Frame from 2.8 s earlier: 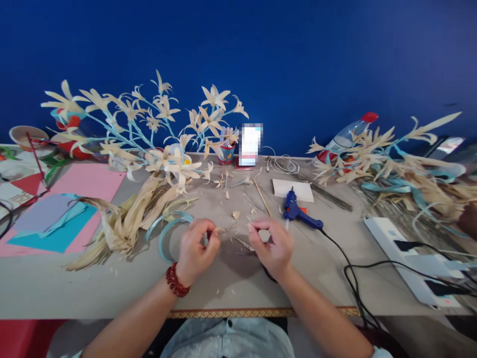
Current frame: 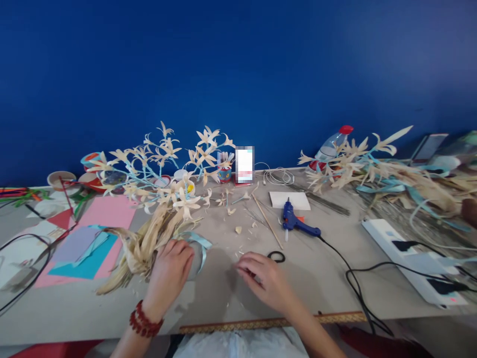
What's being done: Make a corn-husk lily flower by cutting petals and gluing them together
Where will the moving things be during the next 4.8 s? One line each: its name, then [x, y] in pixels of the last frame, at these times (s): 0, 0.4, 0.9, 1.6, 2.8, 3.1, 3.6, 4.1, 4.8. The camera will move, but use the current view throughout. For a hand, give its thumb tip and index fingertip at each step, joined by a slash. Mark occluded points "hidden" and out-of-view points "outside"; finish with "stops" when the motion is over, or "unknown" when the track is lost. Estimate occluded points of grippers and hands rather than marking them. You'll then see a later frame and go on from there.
black-handled scissors: [274, 259] [274, 259] [274, 259] [274, 259] [274, 259] [264, 266] [267, 268] [244, 276] [243, 276]
narrow corn-husk strip: hidden [238, 259] [233, 260] [265, 241] [229, 255] [215, 247] [215, 244] [226, 236] [227, 237]
left hand: [192, 256]/[195, 259] [236, 263]/[236, 267] [230, 243]/[229, 247] [234, 260]/[236, 246] [231, 262]/[230, 267] [217, 255]/[218, 259] [217, 248]/[216, 251] [230, 245]/[229, 248] [232, 246]/[231, 252]
right hand: [243, 271]/[235, 272] [232, 283]/[230, 261] [238, 270]/[242, 276] [262, 257]/[264, 263] [260, 258]/[259, 257] [279, 274]/[270, 259] [288, 281]/[280, 274] [257, 295]/[256, 286] [245, 289]/[254, 285]

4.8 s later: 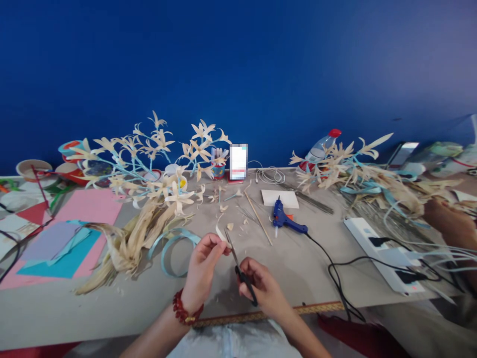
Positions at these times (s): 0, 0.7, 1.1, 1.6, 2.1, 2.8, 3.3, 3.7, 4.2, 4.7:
black-handled scissors: [240, 271] [242, 273] [243, 274] [247, 280] [247, 279] [247, 279] [247, 283] [257, 277] [250, 255] [250, 257]
narrow corn-husk strip: [220, 233] [221, 234] [222, 232] [225, 233] [230, 238] [229, 241] [230, 243] [235, 255] [234, 260] [231, 254]
left hand: [225, 242]/[223, 247] [226, 243]/[224, 249] [227, 243]/[225, 249] [229, 248]/[229, 254] [231, 254]/[230, 262] [232, 255]/[228, 262] [235, 257]/[230, 264] [239, 257]/[234, 261] [236, 262]/[234, 264] [233, 252]/[230, 259]
right hand: [237, 284]/[245, 280] [237, 286]/[248, 282] [237, 286]/[249, 283] [248, 297]/[250, 287] [248, 296]/[250, 287] [245, 295]/[251, 287] [247, 297]/[253, 290] [250, 284]/[261, 286] [239, 268]/[247, 254] [236, 267]/[247, 259]

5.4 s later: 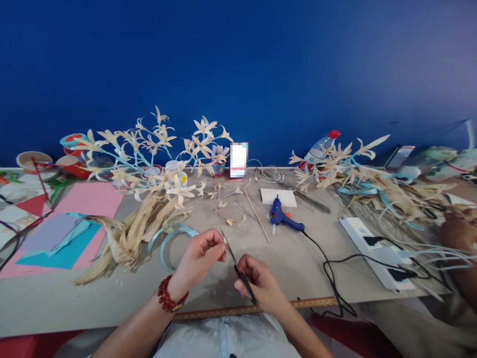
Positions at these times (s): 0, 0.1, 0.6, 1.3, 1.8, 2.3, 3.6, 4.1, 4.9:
black-handled scissors: [238, 268] [238, 268] [238, 268] [243, 261] [248, 248] [256, 243] [242, 269] [242, 269] [256, 261]
narrow corn-husk strip: [224, 241] [224, 241] [225, 241] [227, 253] [232, 257] [230, 247] [227, 242] [226, 242] [222, 239]
left hand: [227, 244]/[223, 250] [227, 243]/[223, 250] [228, 243]/[223, 251] [227, 249]/[225, 256] [230, 256]/[232, 259] [233, 249]/[231, 254] [229, 245]/[226, 250] [229, 244]/[224, 249] [221, 238]/[221, 245]
right hand: [235, 284]/[242, 278] [235, 283]/[243, 278] [235, 281]/[243, 279] [236, 272]/[248, 269] [233, 264]/[242, 249] [237, 252]/[246, 243] [240, 285]/[246, 278] [239, 284]/[248, 279] [252, 266]/[264, 272]

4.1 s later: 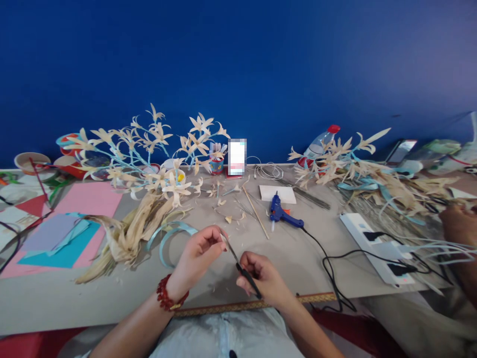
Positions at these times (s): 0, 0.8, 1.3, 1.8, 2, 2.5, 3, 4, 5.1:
black-handled scissors: [240, 266] [255, 258] [255, 258] [254, 256] [251, 256] [252, 261] stops
narrow corn-husk strip: [224, 240] [219, 237] [219, 239] [217, 240] [219, 240] [223, 243] [224, 226] stops
left hand: [226, 242]/[221, 247] [219, 235]/[219, 242] [219, 239]/[218, 243] [218, 241]/[216, 243] [220, 241]/[217, 243] [226, 241]/[227, 237] [223, 228]/[225, 232] [221, 227]/[223, 230] [219, 227]/[222, 229]
right hand: [237, 281]/[246, 276] [251, 263]/[263, 269] [254, 262]/[265, 266] [262, 265]/[264, 262] [256, 263]/[257, 257] [230, 239]/[228, 241] [228, 227]/[228, 228] [230, 228]/[232, 232] [230, 228]/[232, 234]

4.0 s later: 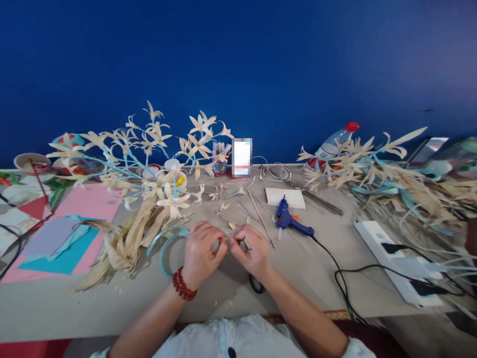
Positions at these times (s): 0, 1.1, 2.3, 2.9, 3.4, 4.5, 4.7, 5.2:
right hand: [234, 240]/[236, 245] [234, 241]/[236, 247] [238, 238]/[239, 243] [235, 241]/[236, 246] [233, 239]/[233, 243] [233, 236]/[233, 240] [242, 231]/[240, 232] [242, 232]/[241, 237]

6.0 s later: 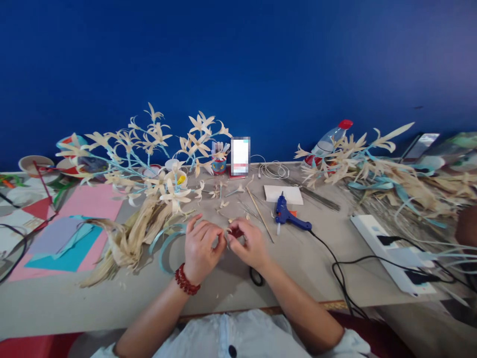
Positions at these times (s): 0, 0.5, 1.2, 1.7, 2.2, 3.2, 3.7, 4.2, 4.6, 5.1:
right hand: [229, 235]/[229, 234] [239, 228]/[236, 228] [227, 233]/[227, 236] [229, 233]/[228, 234] [228, 234]/[228, 236] [232, 239]/[225, 236] [230, 227]/[234, 233] [232, 231]/[230, 232] [229, 236]/[225, 237] [231, 233]/[231, 235]

